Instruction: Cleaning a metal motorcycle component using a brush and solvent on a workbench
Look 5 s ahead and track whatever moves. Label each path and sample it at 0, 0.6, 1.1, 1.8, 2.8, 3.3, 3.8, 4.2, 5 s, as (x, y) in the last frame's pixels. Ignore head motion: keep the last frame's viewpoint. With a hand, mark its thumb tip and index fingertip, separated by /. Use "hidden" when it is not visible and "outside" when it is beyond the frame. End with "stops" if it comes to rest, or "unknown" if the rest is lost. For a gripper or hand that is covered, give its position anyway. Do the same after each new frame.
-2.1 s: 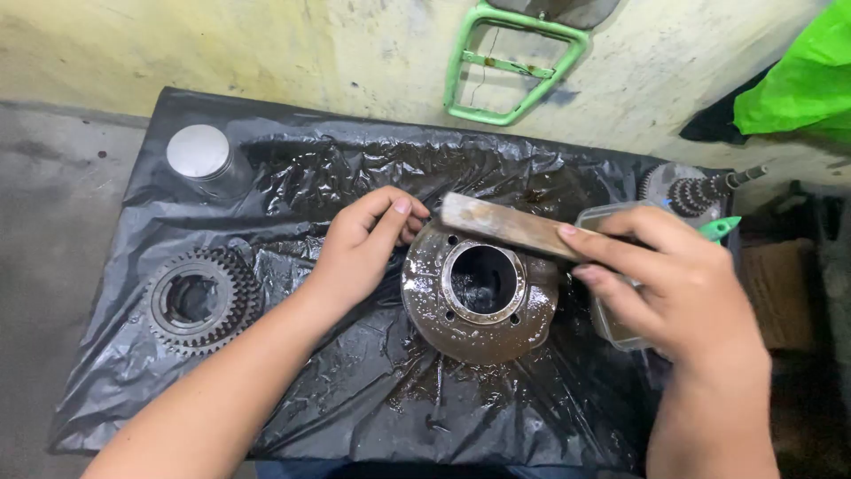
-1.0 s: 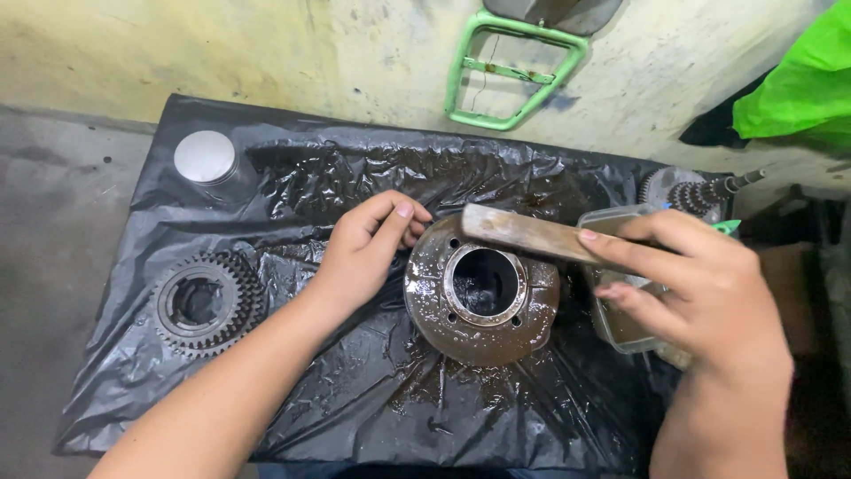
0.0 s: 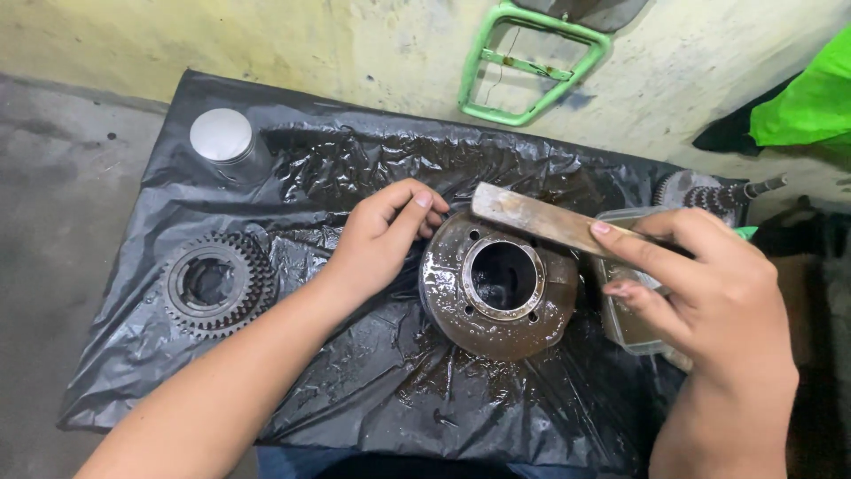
wooden-handled wire brush: (588, 234) (568, 255) (541, 294) (526, 351) (458, 367) (444, 374) (444, 388) (448, 361) (468, 322)
left hand: (427, 196)/(444, 210) (423, 192)/(442, 209) (421, 191)/(441, 208) (419, 187)/(439, 204) (412, 179)/(431, 196) (409, 178)/(428, 196) (412, 179)/(430, 196) stops
right hand: (624, 288)/(600, 230) (615, 304)/(581, 250) (587, 362)/(553, 317) (612, 441)/(547, 386) (433, 460)/(405, 446) outside/(401, 432) outside/(396, 453) (398, 469)/(405, 414) (405, 403)/(428, 358)

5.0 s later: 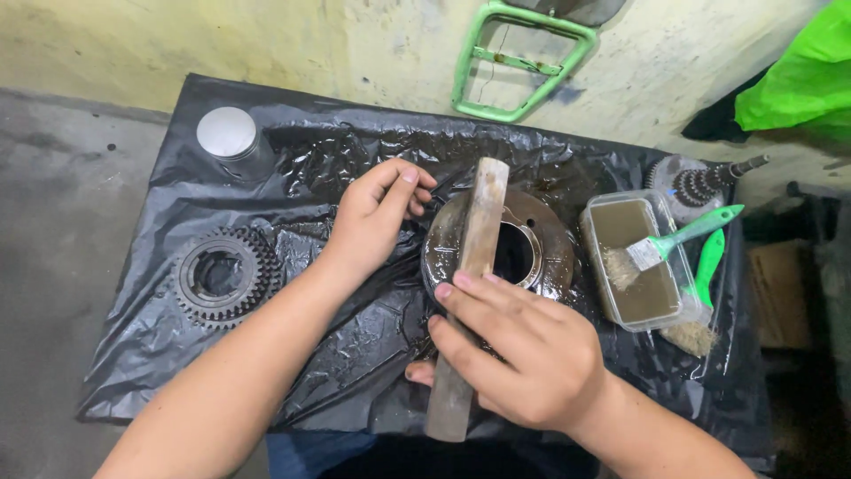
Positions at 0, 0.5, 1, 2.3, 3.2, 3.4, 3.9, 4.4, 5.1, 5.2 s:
wooden-handled wire brush: (469, 293) (444, 289) (442, 305) (437, 315) (439, 317) (454, 316) (453, 311) (447, 295) (444, 322) (452, 294)
right hand: (413, 371)/(434, 328) (380, 367)/(406, 327) (376, 386)/(399, 339) (369, 399)/(391, 348) (370, 397)/(394, 350) (387, 395)/(410, 353) (391, 393)/(412, 346) (383, 373)/(412, 331) (379, 407)/(402, 362) (391, 377)/(414, 333)

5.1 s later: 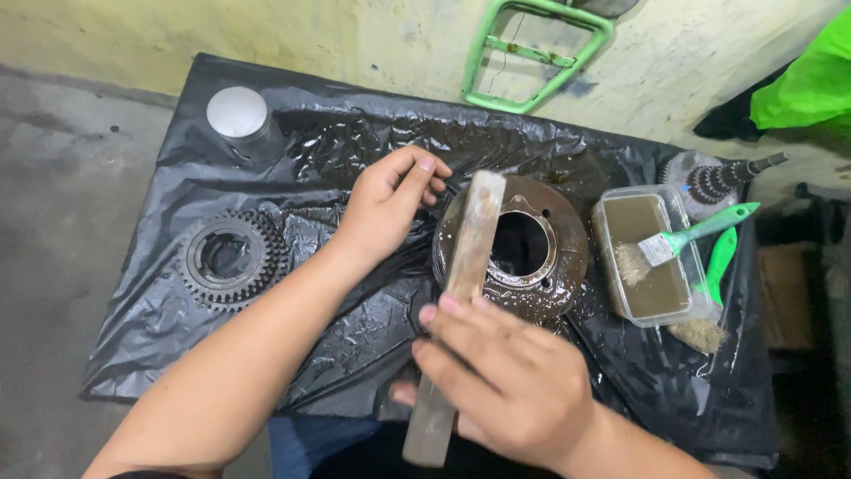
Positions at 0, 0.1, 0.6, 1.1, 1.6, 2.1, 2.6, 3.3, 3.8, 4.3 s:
wooden-handled wire brush: (460, 310) (469, 282) (455, 297) (441, 314) (425, 322) (449, 327) (455, 325) (484, 279) (468, 286) (440, 304)
right hand: (392, 393)/(417, 349) (404, 364)/(429, 320) (384, 381)/(412, 332) (372, 399)/(395, 350) (357, 409)/(380, 363) (386, 413)/(408, 372) (393, 414)/(415, 371) (408, 344)/(445, 300) (392, 361)/(424, 315) (370, 388)/(393, 342)

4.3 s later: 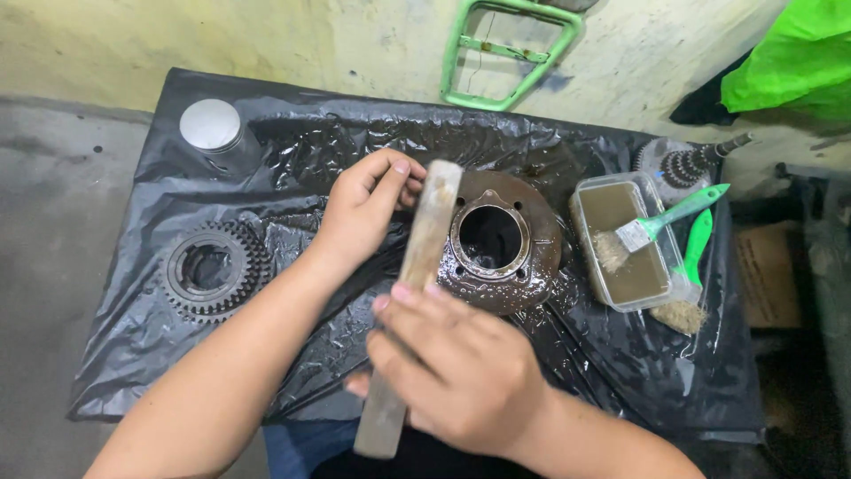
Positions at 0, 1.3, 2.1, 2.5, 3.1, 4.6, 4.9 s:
wooden-handled wire brush: (414, 301) (477, 338) (578, 295) (580, 330) (584, 315) (670, 304) (601, 310)
right hand: (348, 387)/(369, 341) (455, 449)/(456, 407) (655, 364)/(624, 318) (672, 389)/(634, 348) (671, 338)/(631, 326) (765, 329)/(719, 315) (688, 306)/(646, 307)

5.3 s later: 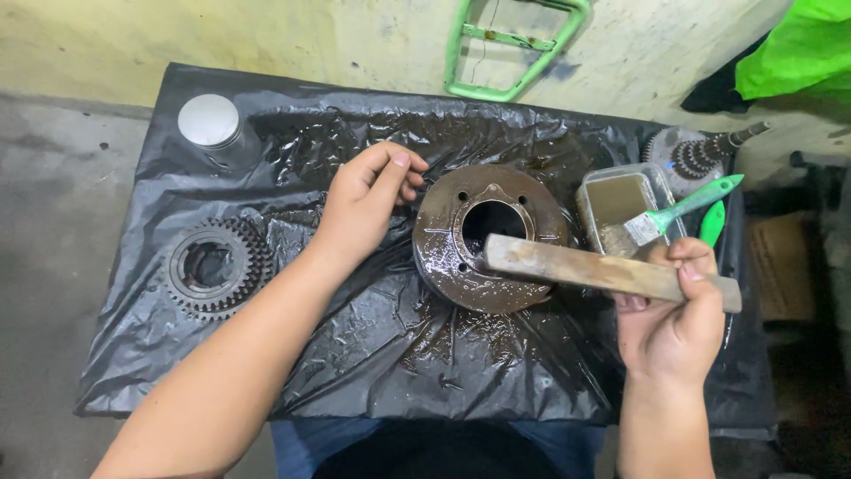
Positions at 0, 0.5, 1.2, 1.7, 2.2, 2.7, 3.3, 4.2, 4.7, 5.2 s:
wooden-handled wire brush: (612, 273) (601, 289) (620, 284) (637, 277) (612, 287) (606, 282) (592, 228) (586, 210) (599, 228) (579, 201)
left hand: (406, 154)/(423, 172) (407, 155)/(425, 171) (409, 155)/(426, 172) (405, 154)/(425, 171) (406, 156)/(427, 173) (406, 154)/(426, 173) (406, 153)/(426, 169) (422, 268)/(463, 149) (430, 313)/(470, 150) (437, 306)/(465, 146)
right hand: (682, 273)/(678, 260) (676, 291)/(675, 270) (698, 285)/(691, 257) (709, 286)/(700, 274) (685, 283)/(686, 262) (682, 273)/(683, 257) (653, 193)/(692, 176) (600, 159)/(603, 171) (571, 199)/(599, 197) (538, 178)/(565, 165)

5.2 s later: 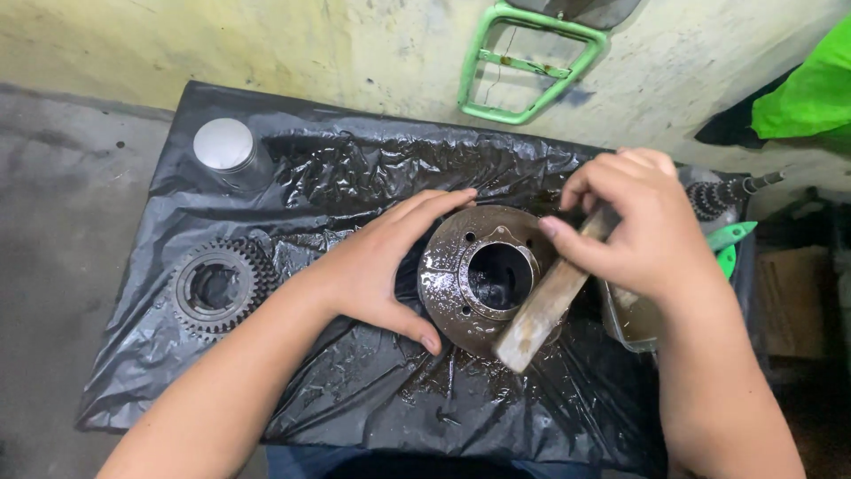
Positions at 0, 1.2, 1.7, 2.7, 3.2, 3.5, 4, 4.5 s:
wooden-handled wire brush: (582, 253) (609, 241) (598, 245) (595, 242) (603, 238) (579, 267) (579, 250) (581, 237)
left hand: (435, 355)/(471, 195) (436, 352)/(475, 200) (428, 311)/(477, 201) (422, 288)/(476, 200) (415, 289)/(469, 190) (414, 285)/(463, 180) stops
right hand: (543, 227)/(571, 215) (596, 205)/(630, 211) (593, 209)/(616, 224) (583, 225)/(593, 201) (596, 218)/(603, 196) (565, 243)/(578, 224) (574, 229)/(584, 211) (576, 211)/(586, 200)

